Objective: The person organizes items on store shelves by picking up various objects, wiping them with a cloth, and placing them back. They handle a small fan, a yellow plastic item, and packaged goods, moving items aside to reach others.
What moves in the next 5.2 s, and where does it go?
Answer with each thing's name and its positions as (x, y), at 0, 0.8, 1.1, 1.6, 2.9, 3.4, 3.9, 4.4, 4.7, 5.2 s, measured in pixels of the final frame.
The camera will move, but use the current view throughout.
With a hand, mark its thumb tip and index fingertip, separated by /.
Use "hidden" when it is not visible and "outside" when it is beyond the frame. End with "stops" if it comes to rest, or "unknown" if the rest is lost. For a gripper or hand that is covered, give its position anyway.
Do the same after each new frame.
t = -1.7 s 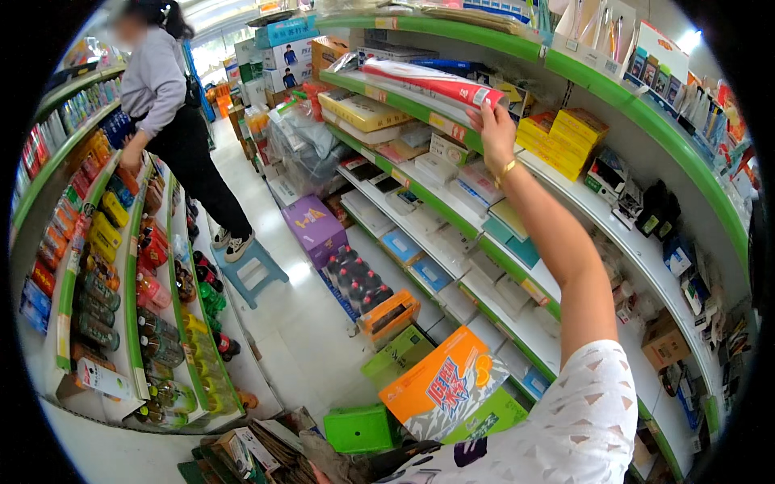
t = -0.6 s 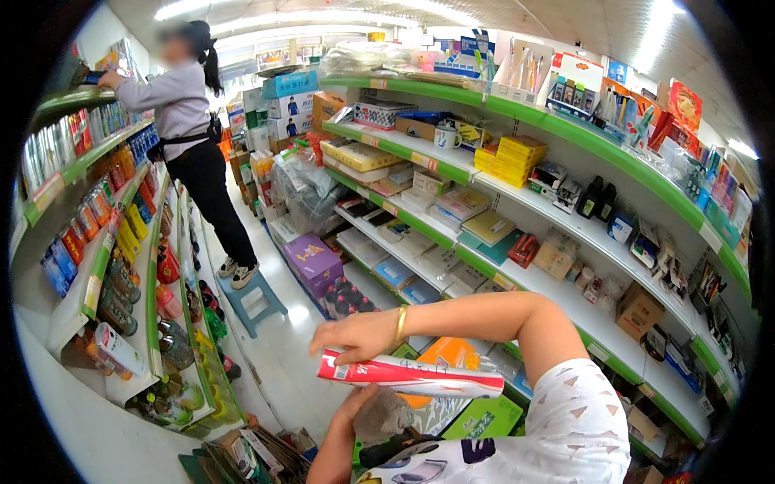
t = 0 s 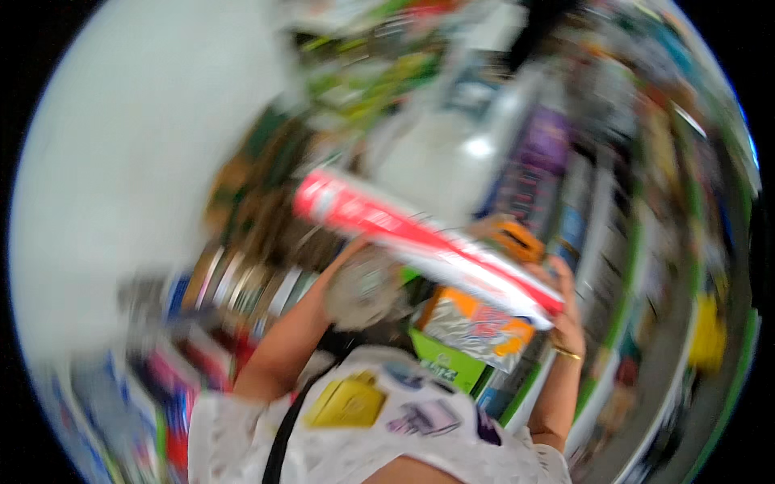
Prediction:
red and white shuttlecock tube: (430, 248) (291, 274) (228, 292) (270, 212) (291, 229) (304, 236) (317, 222) (317, 228) (317, 228) hidden
gray cleaning cloth: (363, 290) (226, 399) (238, 439) (244, 433) (237, 418) (251, 443) (264, 466) (257, 456) (261, 452) outside
left hand: (366, 239)/(392, 249) (217, 380)/(225, 360) (226, 425)/(227, 407) (234, 419)/(235, 402) (230, 407)/(238, 400) (238, 426)/(247, 421) (252, 451)/(262, 448) (245, 447)/(257, 446) (250, 452)/(248, 445) outside
right hand: (559, 316)/(554, 257) (282, 304)/(254, 277) (217, 302)/(194, 280) (215, 219)/(196, 195) (300, 267)/(282, 266) (295, 287)/(289, 287) (305, 273)/(293, 275) (310, 314)/(301, 313) (285, 317)/(285, 315) (244, 456)/(239, 458)

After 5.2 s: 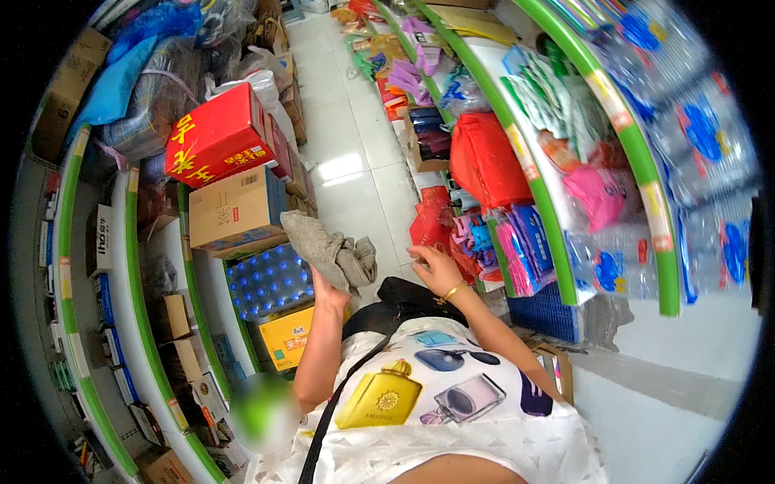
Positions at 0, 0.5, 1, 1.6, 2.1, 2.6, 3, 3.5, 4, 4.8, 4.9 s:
gray cleaning cloth: (331, 252) (320, 136) (338, 47) (443, 50) (458, 120) (453, 127) (446, 117) (442, 120) (444, 115) (440, 111) (445, 97)
stack of yellow and green zipper pouches: (472, 24) (472, 24) (472, 24) (472, 24) (478, 38) (470, 28) (477, 38) (480, 36) (489, 49) (444, 33) (441, 35)
left hand: (330, 242)/(340, 246) (303, 133)/(323, 128) (327, 39)/(342, 41) (440, 6)/(443, 14) (473, 41)/(482, 29) (475, 7)/(479, 12) (470, 30)/(474, 26) (475, 30)/(487, 19) (487, 38)/(489, 42) (440, 24)/(452, 33) (436, 26)/(451, 36)
right hand: (416, 268)/(414, 250) (362, 138)/(359, 133) (387, 33)/(387, 29) (445, 45)/(456, 56) (469, 123)/(476, 123) (462, 131)/(469, 132) (457, 122)/(463, 122) (450, 123)/(458, 126) (453, 116)/(460, 119) (449, 117)/(458, 112) (454, 102)/(463, 97)

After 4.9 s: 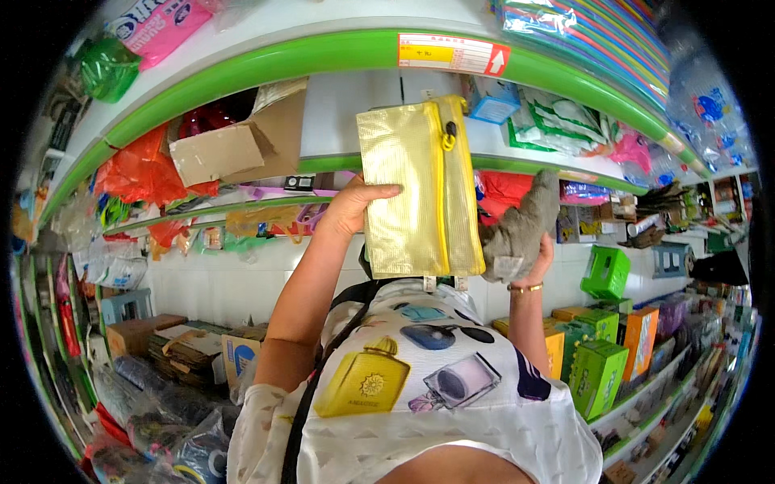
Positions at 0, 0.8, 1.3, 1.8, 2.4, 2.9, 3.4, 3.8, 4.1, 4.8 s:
gray cleaning cloth: (521, 232) (543, 321) (565, 235) (508, 288) (533, 199) (508, 276) (513, 291) (506, 287) (505, 290) (483, 268)
stack of yellow and green zipper pouches: (419, 190) (452, 225) (482, 237) (478, 176) (462, 215) (463, 213) (468, 250) (462, 239) (458, 244) (281, 180)
left hand: (398, 188)/(403, 166) (444, 230)/(449, 204) (479, 215)/(482, 207) (438, 144)/(453, 141) (470, 200)/(483, 206) (440, 183)/(441, 169) (465, 243)/(467, 215) (418, 276)/(423, 243) (408, 282)/(408, 247) (263, 264)/(236, 212)
right hand: (543, 232)/(522, 210) (564, 333)/(555, 300) (553, 253)/(599, 227) (512, 304)/(514, 275) (520, 232)/(550, 195) (505, 242)/(497, 223) (488, 262)/(478, 228) (489, 259)/(483, 227) (481, 283)/(476, 231) (490, 271)/(487, 227)

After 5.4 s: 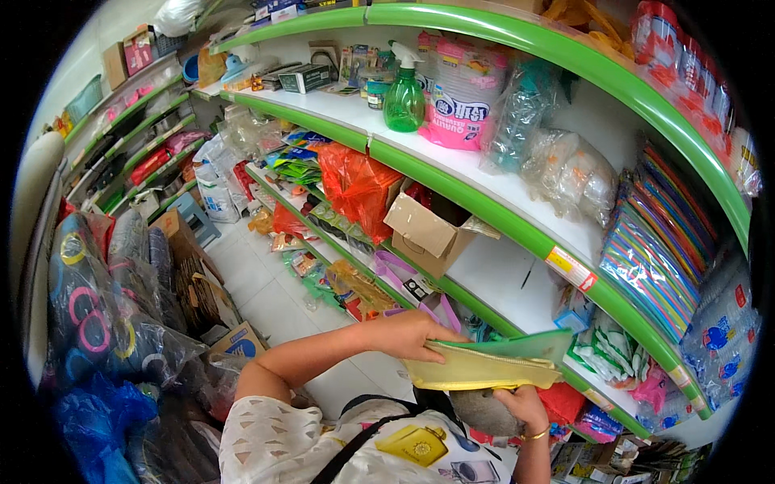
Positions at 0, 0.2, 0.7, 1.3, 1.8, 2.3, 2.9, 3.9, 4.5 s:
gray cleaning cloth: (487, 413) (478, 416) (454, 395) (316, 285) (273, 225) (260, 196) (261, 199) (261, 223) (280, 240)
stack of yellow and green zipper pouches: (484, 364) (475, 364) (414, 346) (216, 230) (169, 208) (182, 159) (175, 180) (239, 237) (280, 281)
left hand: (441, 362)/(464, 341) (429, 369)/(452, 347) (374, 349)/(397, 330) (210, 255)/(210, 247) (173, 223)/(170, 219) (180, 170)/(176, 170) (165, 175)/(162, 176) (234, 240)/(235, 244) (274, 287)/(275, 289)
right hand: (493, 393)/(496, 377) (488, 393)/(487, 381) (447, 374)/(442, 361) (308, 264)/(310, 259) (280, 203)/(272, 212) (266, 184)/(255, 189) (266, 187)/(260, 194) (267, 213)/(263, 222) (284, 239)/(279, 245)

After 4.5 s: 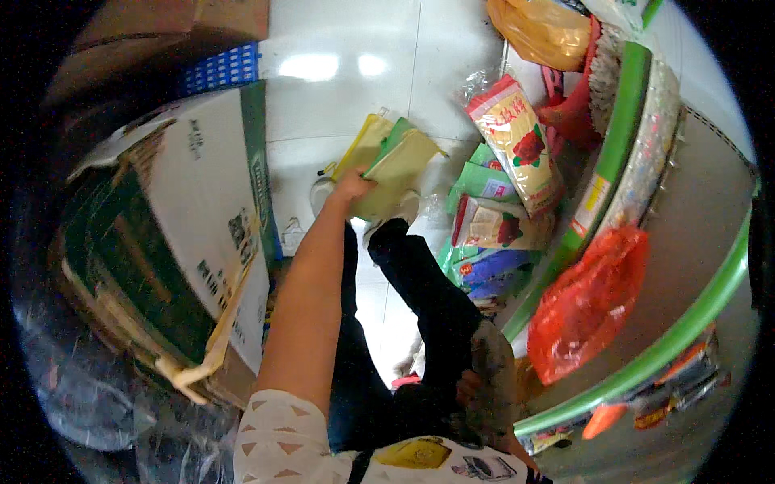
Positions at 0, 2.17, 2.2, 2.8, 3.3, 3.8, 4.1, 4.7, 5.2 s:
gray cleaning cloth: (490, 375) (683, 469) (683, 469) hidden hidden hidden hidden hidden hidden

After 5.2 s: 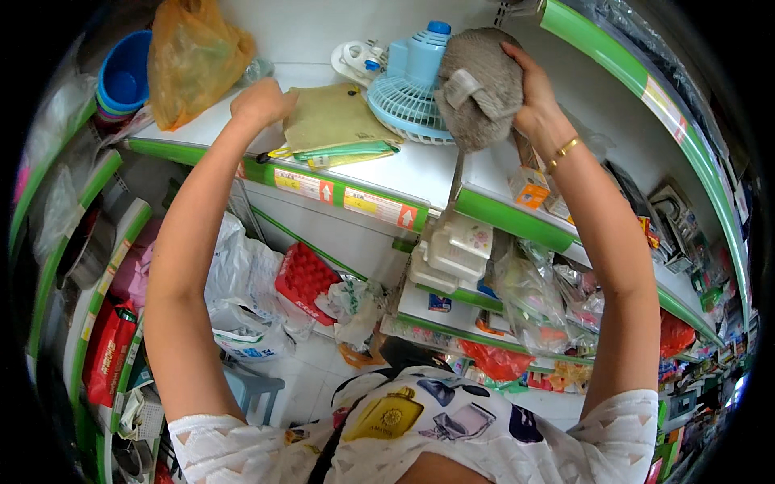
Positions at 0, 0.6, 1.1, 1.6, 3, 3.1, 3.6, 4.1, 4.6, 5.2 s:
gray cleaning cloth: (478, 88) (472, 134) (459, 106) (420, 147) (422, 49) (433, 49) (438, 62) (456, 67) (561, 278) (603, 395)
stack of yellow and green zipper pouches: (335, 123) (339, 133) (339, 133) (339, 133) (375, 123) (392, 129) (405, 132) (406, 132) (403, 128) (377, 129)
small light blue clip fan: (417, 88) (420, 87) (396, 63) (369, 76) (401, 86) (412, 90) (420, 94) (424, 98) (417, 87) (397, 78)
left hand: (300, 100)/(282, 104) (383, 74)/(376, 98) (379, 39)/(367, 56) (306, 81)/(308, 84) (396, 143)/(388, 131) (414, 148)/(407, 132) (356, 140)/(358, 121) (356, 133)/(361, 111) (369, 120)/(365, 78) (346, 63)/(357, 60)
right hand: (504, 45)/(486, 48) (503, 95)/(482, 94) (490, 61)/(467, 62) (447, 90)/(423, 98) outside/(417, 14) (437, 0)/(429, 14) (450, 7)/(431, 18) (485, 10)/(464, 16) (603, 239)/(570, 226) (637, 385)/(627, 375)

